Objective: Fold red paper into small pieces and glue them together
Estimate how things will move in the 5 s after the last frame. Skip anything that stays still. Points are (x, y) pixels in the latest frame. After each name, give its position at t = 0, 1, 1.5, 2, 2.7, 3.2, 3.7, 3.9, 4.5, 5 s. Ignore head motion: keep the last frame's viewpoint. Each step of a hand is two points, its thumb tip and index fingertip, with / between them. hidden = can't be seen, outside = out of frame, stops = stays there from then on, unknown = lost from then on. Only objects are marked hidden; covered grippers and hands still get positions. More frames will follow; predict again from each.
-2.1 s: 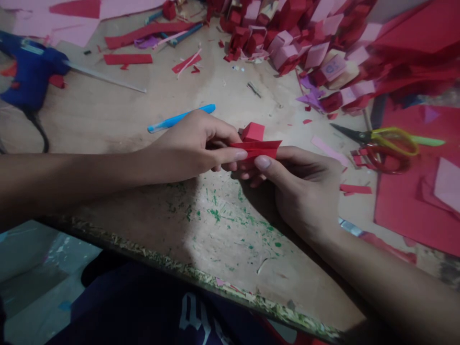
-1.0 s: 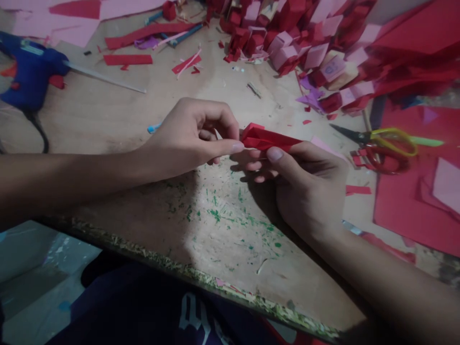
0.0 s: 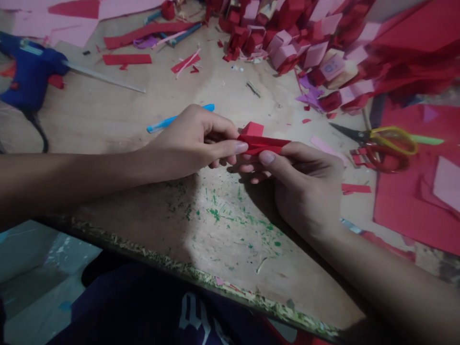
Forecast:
small folded red paper: (261, 145) (259, 145) (257, 155) (248, 159) (254, 152) (251, 152) (250, 154) (248, 155) (247, 153) (251, 157)
left hand: (244, 148)/(238, 160) (243, 148)/(233, 163) (243, 156)/(232, 168) (240, 156)/(228, 165) (230, 143)/(236, 150) (236, 142)/(239, 133) (233, 146)/(243, 156) (237, 150)/(238, 153) (238, 151)/(250, 126) (243, 154)/(254, 139)
right hand: (258, 150)/(255, 155) (259, 148)/(255, 160) (241, 159)/(239, 168) (248, 154)/(245, 162) (263, 144)/(257, 154) (259, 147)/(255, 159) (253, 153)/(249, 163) (251, 154)/(248, 165) (260, 151)/(250, 163) (260, 158)/(242, 165)

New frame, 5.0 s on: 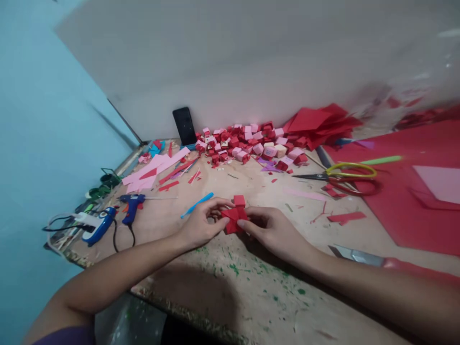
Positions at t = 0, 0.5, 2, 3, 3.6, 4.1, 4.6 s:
small folded red paper: (235, 219) (236, 218) (240, 215) (233, 206) stops
left hand: (230, 219)/(234, 208) (230, 220)/(235, 205) (233, 222)/(236, 223) (230, 215)/(229, 214) (229, 217)/(230, 212) (228, 217)/(230, 214) (231, 218)/(228, 216)
right hand: (237, 219)/(232, 226) (235, 219)/(237, 228) (236, 211)/(238, 218) (237, 214)/(239, 214) (239, 214)/(241, 215) stops

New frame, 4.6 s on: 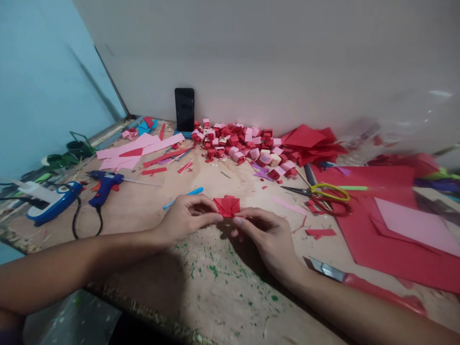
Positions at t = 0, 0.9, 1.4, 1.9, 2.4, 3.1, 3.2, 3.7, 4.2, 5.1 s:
small folded red paper: (227, 207) (229, 212) (229, 213) (227, 215) (224, 217) (233, 207) (234, 206) (232, 211) (230, 213) (227, 216)
left hand: (222, 217)/(219, 215) (223, 217)/(215, 211) (224, 217)/(220, 228) (219, 216)/(221, 224) (218, 217)/(220, 225) (220, 216)/(213, 211) (220, 216)/(216, 212) (219, 216)/(219, 219) (226, 224)/(223, 218) (225, 224)/(224, 231)
right hand: (233, 216)/(234, 220) (227, 216)/(225, 226) (227, 216)/(231, 232) (224, 222)/(225, 228) (224, 221)/(221, 224) (232, 209)/(231, 216) (233, 209)/(231, 215) (230, 214)/(231, 219) (229, 215)/(230, 223) (225, 220)/(225, 229)

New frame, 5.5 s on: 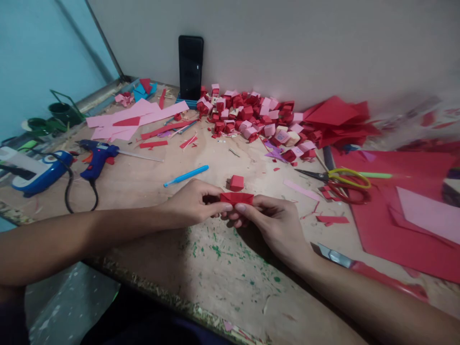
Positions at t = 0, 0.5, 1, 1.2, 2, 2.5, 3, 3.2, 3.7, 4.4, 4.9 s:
small folded red paper: (236, 198) (235, 197) (235, 197) (235, 198) (233, 203) (232, 200) (233, 199) (233, 206) (232, 207) (230, 209) (232, 202)
left hand: (233, 207)/(232, 215) (232, 205)/(230, 213) (232, 202)/(226, 214) (230, 204)/(226, 213) (229, 195)/(223, 188) (225, 198)/(219, 187) (226, 204)/(227, 187) (231, 206)/(231, 192) (227, 199)/(228, 196) (231, 198)/(229, 198) (227, 198)/(228, 191)
right hand: (233, 203)/(234, 213) (233, 202)/(230, 209) (234, 200)/(232, 213) (231, 203)/(229, 212) (231, 205)/(232, 220) (231, 203)/(229, 216) (241, 195)/(238, 207) (237, 197)/(236, 209) (235, 201)/(232, 203) (236, 203)/(232, 196) (235, 199)/(230, 195)

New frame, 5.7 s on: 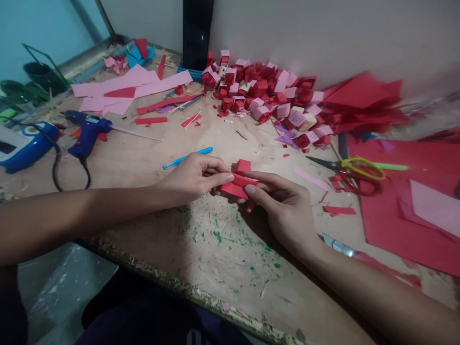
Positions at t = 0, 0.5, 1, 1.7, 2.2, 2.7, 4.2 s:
small folded red paper: (239, 186) (241, 187) (238, 187) (238, 185) (236, 184) (235, 195) (235, 198)
left hand: (235, 178)/(232, 185) (239, 183)/(236, 181) (241, 189)/(237, 190) (236, 185)/(238, 185) (240, 191)/(241, 188) (238, 192)/(239, 194) (236, 185)/(239, 192)
right hand: (244, 184)/(241, 173) (246, 180)/(241, 181) (242, 184)/(238, 184) (240, 188)/(236, 189) (239, 189)/(235, 190) (241, 190)/(238, 190) (237, 191)/(235, 198)

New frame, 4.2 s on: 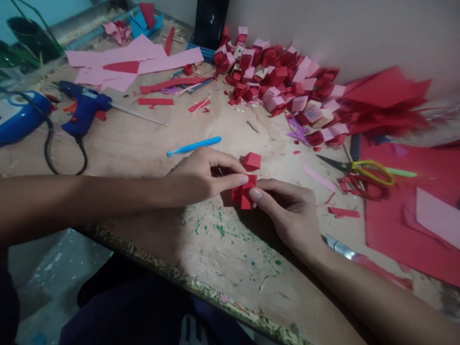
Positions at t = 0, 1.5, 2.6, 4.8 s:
small folded red paper: (244, 193) (240, 175) (242, 176) (241, 187)
left hand: (247, 179)/(249, 187) (240, 161)/(238, 170) (242, 163)/(240, 174) (217, 192)/(197, 200)
right hand: (248, 186)/(244, 193) (241, 191)/(237, 191) (247, 183)/(243, 193) (245, 197)/(238, 213)

